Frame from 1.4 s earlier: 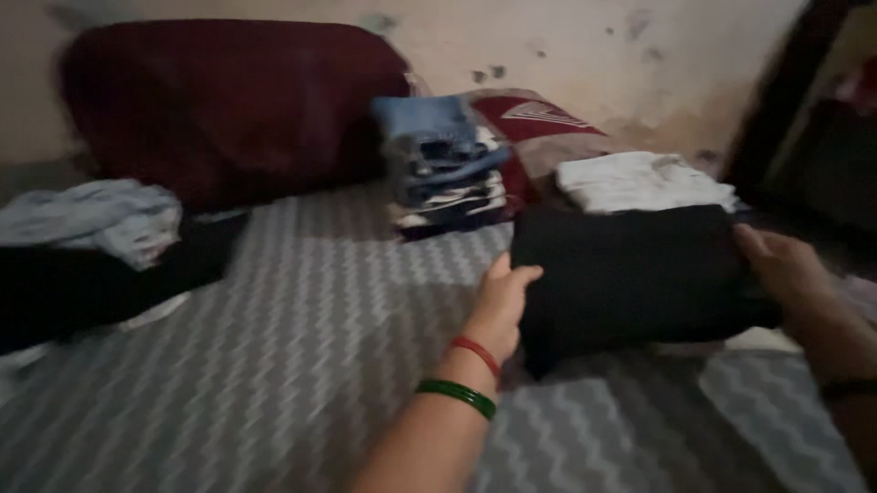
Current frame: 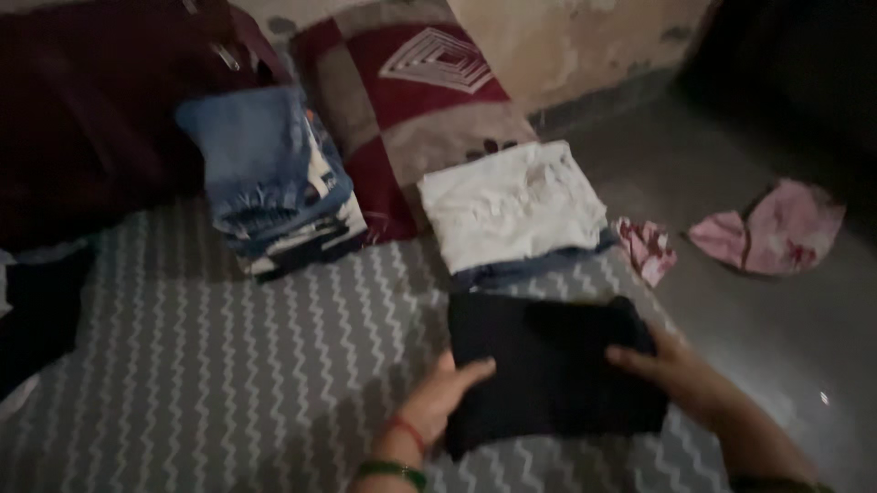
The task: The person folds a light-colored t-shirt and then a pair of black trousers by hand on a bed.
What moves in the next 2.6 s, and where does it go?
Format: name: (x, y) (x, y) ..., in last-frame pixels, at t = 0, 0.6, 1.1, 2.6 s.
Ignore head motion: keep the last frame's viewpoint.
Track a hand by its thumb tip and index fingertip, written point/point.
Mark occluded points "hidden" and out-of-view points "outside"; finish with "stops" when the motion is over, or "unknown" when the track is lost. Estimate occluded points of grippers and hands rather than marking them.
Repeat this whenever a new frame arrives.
folded black trousers: (551, 370) (530, 182) (514, 196) (428, 222)
left hand: (489, 359)/(484, 336) (469, 204)/(448, 187) (444, 241)/(422, 225) (323, 335)/(316, 308)
right hand: (616, 347)/(612, 329) (594, 150)/(607, 126) (509, 220)/(508, 190) (346, 330)/(340, 294)

